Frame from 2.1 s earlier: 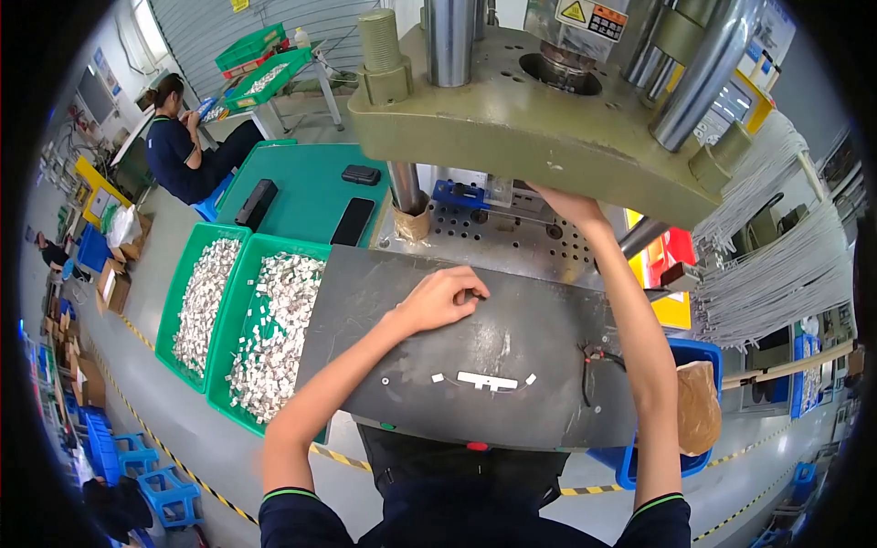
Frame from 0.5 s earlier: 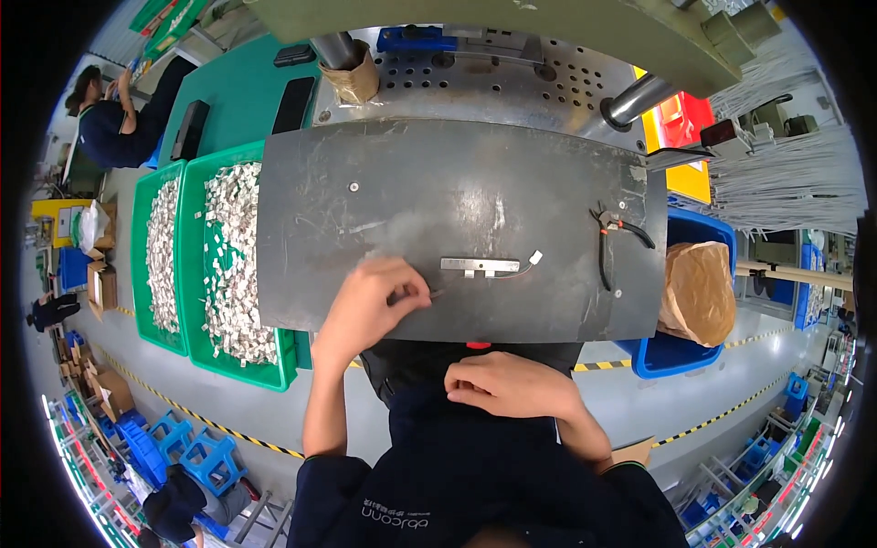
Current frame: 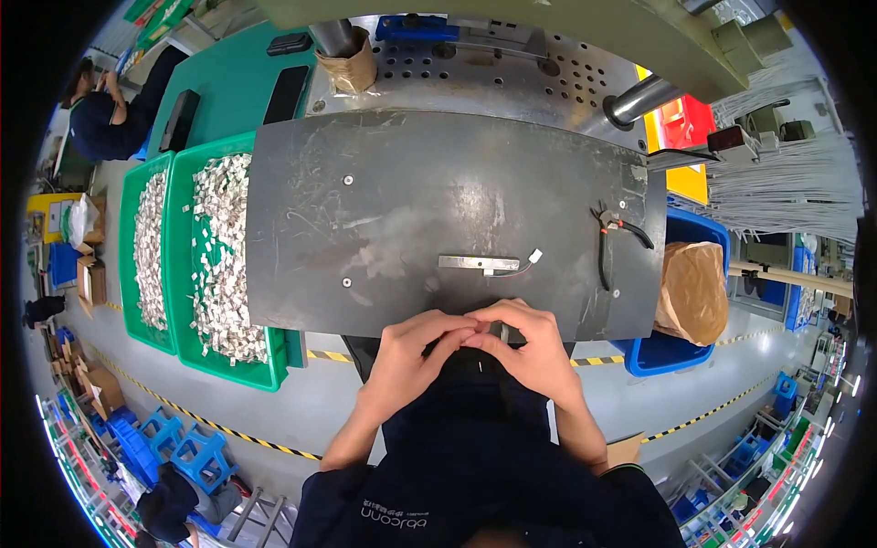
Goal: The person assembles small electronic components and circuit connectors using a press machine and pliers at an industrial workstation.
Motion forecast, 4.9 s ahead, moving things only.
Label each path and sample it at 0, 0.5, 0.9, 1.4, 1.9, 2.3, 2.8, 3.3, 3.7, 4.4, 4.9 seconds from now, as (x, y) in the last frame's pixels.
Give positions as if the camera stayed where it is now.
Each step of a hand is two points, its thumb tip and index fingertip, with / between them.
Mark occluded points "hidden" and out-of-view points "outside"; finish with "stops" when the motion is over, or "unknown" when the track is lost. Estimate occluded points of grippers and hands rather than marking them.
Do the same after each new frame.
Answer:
short wire with white connectors: (478, 329) (480, 327) (468, 335) (471, 347) (485, 308) (472, 294) (462, 288) (463, 284) (465, 282) (460, 283) (466, 273)
short wire with white connectors: (514, 273) (514, 273) (514, 273) (514, 273) (514, 273) (522, 247) (528, 258) (530, 319) (532, 258) (517, 275) (513, 276)
left hand: (465, 335)/(471, 321) (471, 330)/(472, 324) (460, 328)/(462, 321) (463, 346)/(475, 324) (453, 278)/(458, 259) (469, 280)/(464, 267) (470, 280)/(464, 270) stops
right hand: (470, 340)/(471, 319) (486, 329)/(488, 322) (471, 360)/(472, 355) (473, 350)/(468, 342) (506, 300)/(501, 291) (494, 276)/(526, 270) (554, 254)/(548, 237) (551, 320)/(550, 315) (521, 263)/(520, 257) (504, 276)/(516, 250) (502, 278)/(513, 272)

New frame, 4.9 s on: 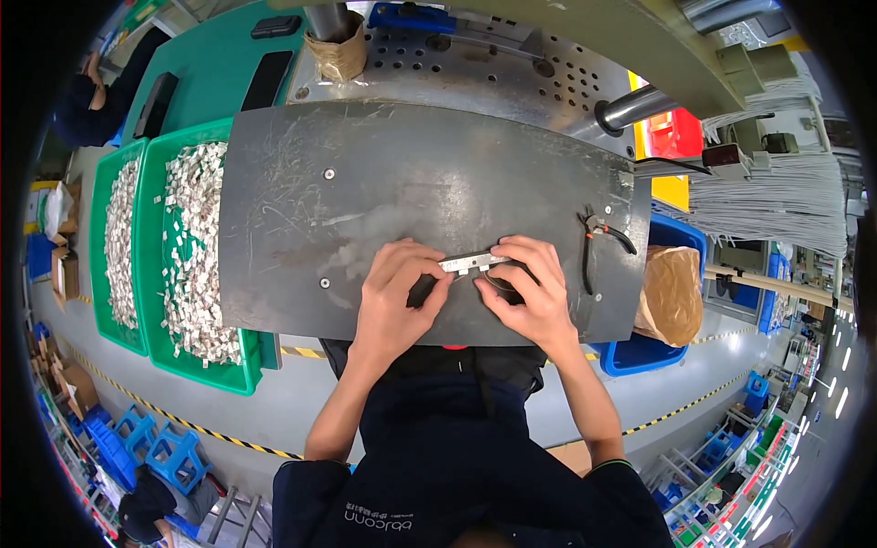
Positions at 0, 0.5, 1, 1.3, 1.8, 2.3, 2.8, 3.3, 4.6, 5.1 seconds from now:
slim metal bar jig: (471, 262) (475, 262) (482, 168) (479, 151) (479, 151) (482, 149) (478, 148) (483, 148) stops
short wire with white connectors: (452, 275) (462, 274) (476, 177) (472, 151) (476, 147) (470, 152) (474, 152) stops
short wire with white connectors: (499, 279) (488, 272) (493, 181) (492, 160) stops
left hand: (446, 277)/(439, 269) (459, 277)/(454, 272) (460, 181)/(458, 172) (462, 167)/(460, 157) (459, 177)/(457, 165) (430, 173)/(424, 164) (454, 172)/(456, 162) stops
right hand: (484, 280)/(496, 273) (485, 277)/(492, 267) (489, 191)/(496, 186) (490, 172)/(497, 165) (497, 174)/(503, 168) (513, 176)/(522, 169) (491, 180)/(501, 169) (491, 173)/(499, 166) stops

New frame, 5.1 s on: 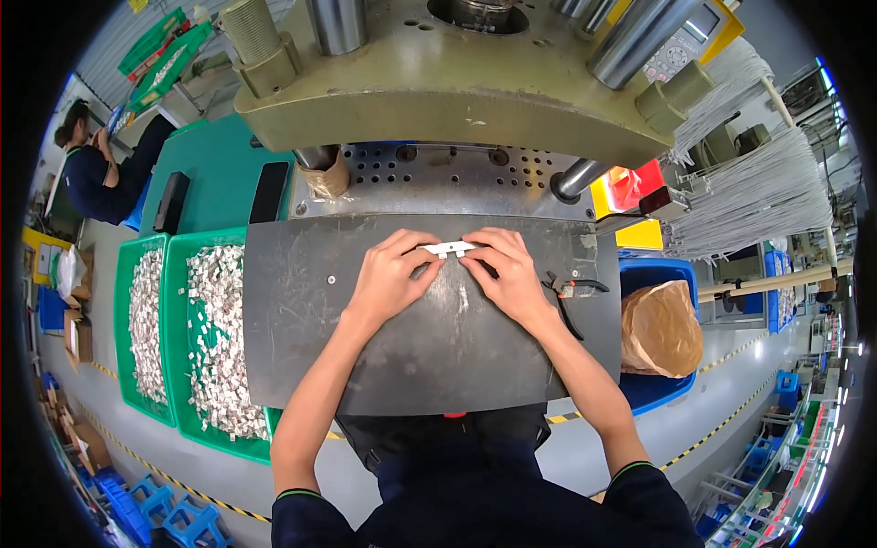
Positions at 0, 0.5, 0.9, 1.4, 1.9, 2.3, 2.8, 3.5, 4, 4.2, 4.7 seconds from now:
slim metal bar jig: hidden hidden hidden hidden hidden hidden hidden (449, 298) (448, 297) (453, 332) (454, 358)
short wire with white connectors: (441, 256) (439, 255) (438, 258) (438, 257) (418, 265) (418, 265) (418, 265) (418, 265) (418, 265) (418, 265) (436, 257)
short wire with white connectors: (462, 255) (461, 255) (460, 257) (479, 255) (479, 255) (479, 255) (479, 255) (479, 255) (479, 255) (479, 255) (464, 254)
metal mold top block: hidden hidden hidden hidden hidden (464, 251) (465, 341) (546, 239) stops
metal mold base plate: hidden hidden hidden hidden hidden (462, 267) (462, 351) (447, 306) stops
joined wire with four white connectors: hidden hidden hidden hidden hidden hidden hidden (449, 308) (446, 307) (449, 341) (454, 367)
left hand: (437, 262)/(435, 257) (439, 262)/(437, 257) (437, 264)/(435, 260) (444, 259)/(440, 251) (437, 242)/(438, 227) (403, 330)/(400, 291) (432, 355)/(433, 318) (419, 317)/(420, 291) (410, 310)/(411, 292) (413, 344)/(416, 329) (424, 259)/(428, 244)
right hand: (465, 262)/(470, 254) (466, 263)/(469, 253) (467, 263)/(471, 255) (492, 208)/(503, 186) (515, 71)/(525, 55) (462, 283)/(473, 227) (458, 363)/(455, 316) (514, 270)/(513, 238) (479, 307)/(476, 289) (487, 336)/(483, 318) (481, 254)/(475, 235)

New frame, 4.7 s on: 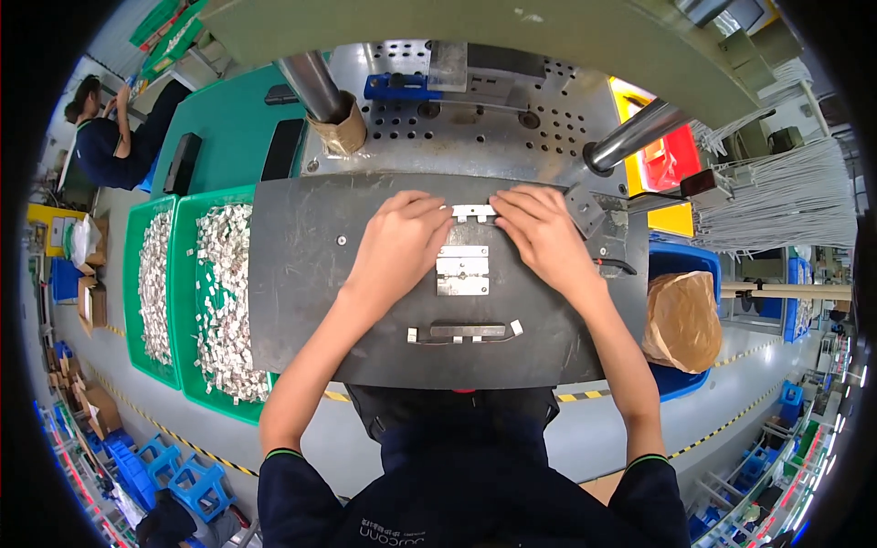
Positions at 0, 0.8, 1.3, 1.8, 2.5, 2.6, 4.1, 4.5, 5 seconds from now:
slim metal bar jig: (473, 210) (465, 265) (464, 264) (472, 265) (464, 266) (465, 265) (455, 250) stops
short wire with white connectors: (455, 221) (447, 268) (439, 273) (448, 280) (450, 276) (449, 273) (429, 265) stops
short wire with white connectors: (486, 219) (492, 272) (490, 274) (494, 273) (484, 274) (486, 274) hidden (492, 259) (492, 259)
metal mold top block: (585, 210) (585, 210) (585, 210) (585, 210) (585, 210) (585, 210) (568, 258) (532, 329) (460, 389)
black and orange pliers: (608, 266) (608, 266) (608, 266) (608, 266) (608, 266) (608, 266) (615, 311) (605, 333) (693, 321)
left hand: (444, 222)/(448, 206) (441, 286)/(451, 264) (438, 283)/(461, 257) (449, 297)/(472, 280) (448, 280)/(461, 264) (447, 276)/(459, 260) (563, 280)/(552, 242) (532, 348)/(497, 305) (452, 409)/(461, 368)
right hand: (505, 221)/(500, 200) (487, 291)/(480, 269) (491, 279)/(479, 259) (490, 277)/(477, 251) (490, 271)/(476, 252) (488, 273)/(474, 255) (585, 314)/(576, 332) (597, 319)/(592, 330) (689, 321)/(676, 326)

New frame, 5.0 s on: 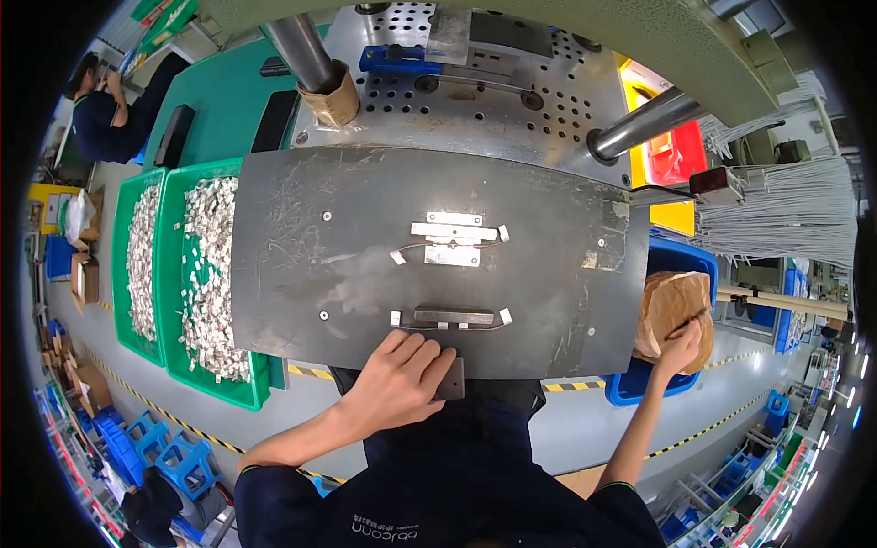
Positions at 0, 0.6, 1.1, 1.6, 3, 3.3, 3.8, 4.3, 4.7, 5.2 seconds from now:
metal mold top block: (444, 378) (465, 369) (463, 238) (465, 239) hidden hidden hidden hidden hidden hidden
black and orange pliers: (689, 323) (605, 281) stops
left hand: (436, 396)/(447, 354) (456, 386)/(464, 349) (456, 272)/(455, 212) (446, 272)/(464, 213) (429, 242)/(435, 243) (429, 237)/(437, 236) (404, 363)/(419, 356) (348, 375)/(347, 370) (352, 373)/(355, 382) (430, 348)/(422, 352)
right hand: (685, 323)/(671, 325) (477, 387)/(469, 351) (490, 275)/(475, 238) (478, 276)/(478, 215) (530, 59)/(536, 46) (534, 43)/(540, 27) (550, 196)/(557, 179) (541, 388)/(543, 390) (552, 379)/(543, 387) (482, 334)/(485, 337)

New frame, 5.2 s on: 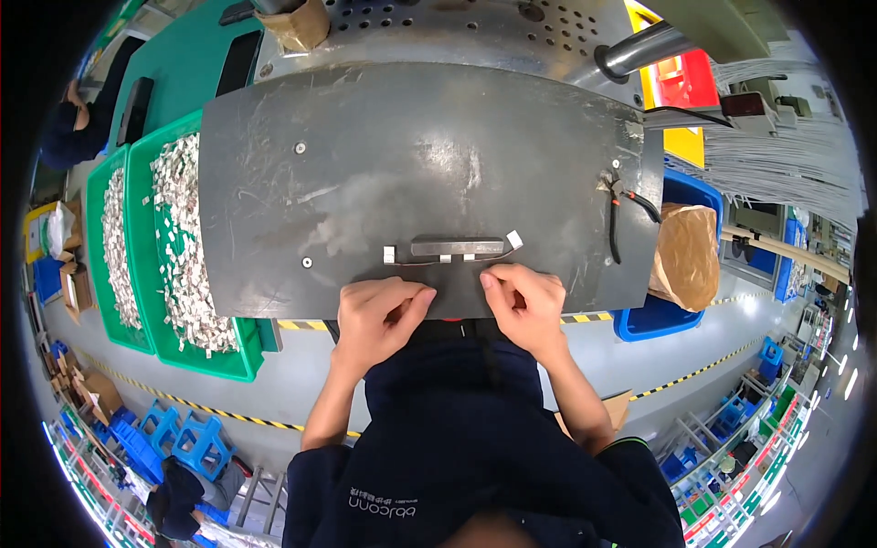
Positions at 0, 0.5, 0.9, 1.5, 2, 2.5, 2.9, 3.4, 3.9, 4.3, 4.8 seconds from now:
joined wire with four white connectors: (456, 259) (459, 258) (450, 291) (131, 262) hidden hidden hidden hidden hidden hidden hidden
short wire with white connectors: hidden hidden hidden hidden hidden hidden (186, 229) (186, 243) (453, 269) (487, 283) (452, 291)
left hand: (430, 287)/(422, 293) (434, 270)/(430, 261) (433, 306)/(429, 297) (146, 292)/(146, 283) (206, 262)/(196, 253) (182, 273)/(176, 270) (195, 235)/(198, 235) (193, 241)/(192, 244) (455, 288)/(451, 277) (477, 268)/(486, 254) (431, 272)/(433, 265)
right hand: (487, 267)/(491, 271) (483, 266)/(481, 260) (484, 283)/(482, 282) (428, 280)/(421, 276) unknown

